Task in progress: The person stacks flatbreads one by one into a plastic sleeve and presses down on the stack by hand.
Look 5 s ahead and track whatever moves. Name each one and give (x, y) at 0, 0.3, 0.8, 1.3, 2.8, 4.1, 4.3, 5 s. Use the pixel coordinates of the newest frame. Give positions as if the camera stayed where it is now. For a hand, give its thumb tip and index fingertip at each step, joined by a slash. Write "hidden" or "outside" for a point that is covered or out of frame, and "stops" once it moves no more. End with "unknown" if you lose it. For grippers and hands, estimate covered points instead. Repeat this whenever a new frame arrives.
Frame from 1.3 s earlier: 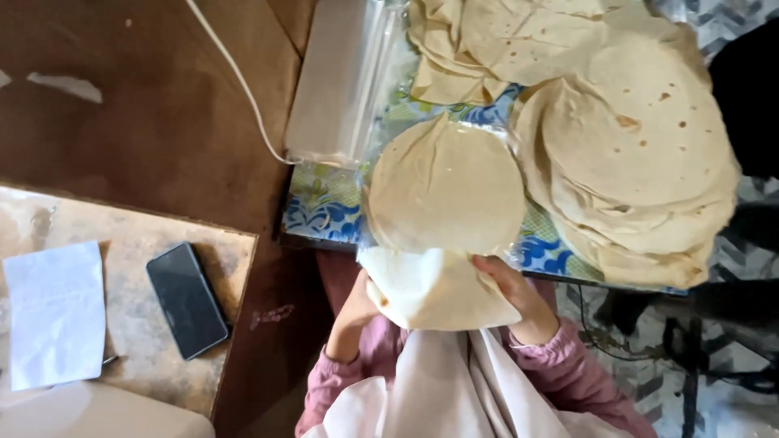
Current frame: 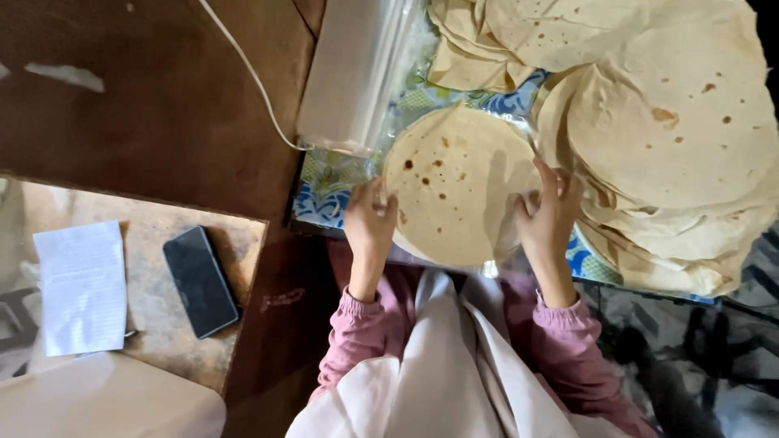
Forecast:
round flatbread with dark brown spots: (460, 187) (466, 204) stops
clear plastic sheet: (353, 71) (353, 71) (362, 81) (367, 79) (604, 103) (460, 197) stops
left hand: (394, 201)/(383, 179) (341, 135)/(318, 115) (352, 130)/(335, 107) (405, 134)/(396, 120) (369, 87)/(372, 70) (401, 184)/(392, 184) (390, 187)/(383, 190) (389, 187)/(383, 190)
right hand: (519, 201)/(535, 164) (483, 215)/(491, 181) (486, 225)/(496, 188) (431, 158)/(429, 133) (675, 154)/(655, 154) (524, 213)/(533, 214) (531, 213)/(538, 215) (538, 185)/(547, 169)

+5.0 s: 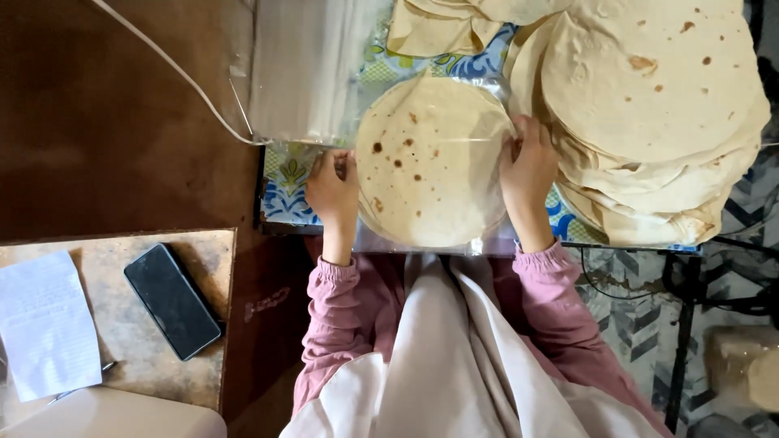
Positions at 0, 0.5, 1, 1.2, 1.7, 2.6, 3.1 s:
clear plastic sheet: (432, 163) (436, 167) (443, 176) stops
left hand: (352, 154)/(346, 158) (352, 158)/(345, 154) (424, 183)/(406, 141) (433, 192)/(403, 137) (434, 198)/(403, 140) (432, 198)/(396, 143) (431, 199)/(396, 144)
right hand: (510, 138)/(518, 119) (518, 137)/(522, 128) (444, 192)/(460, 146) (441, 197)/(462, 145) (572, 141)/(612, 105) (569, 147)/(618, 106) (588, 127)/(617, 113)

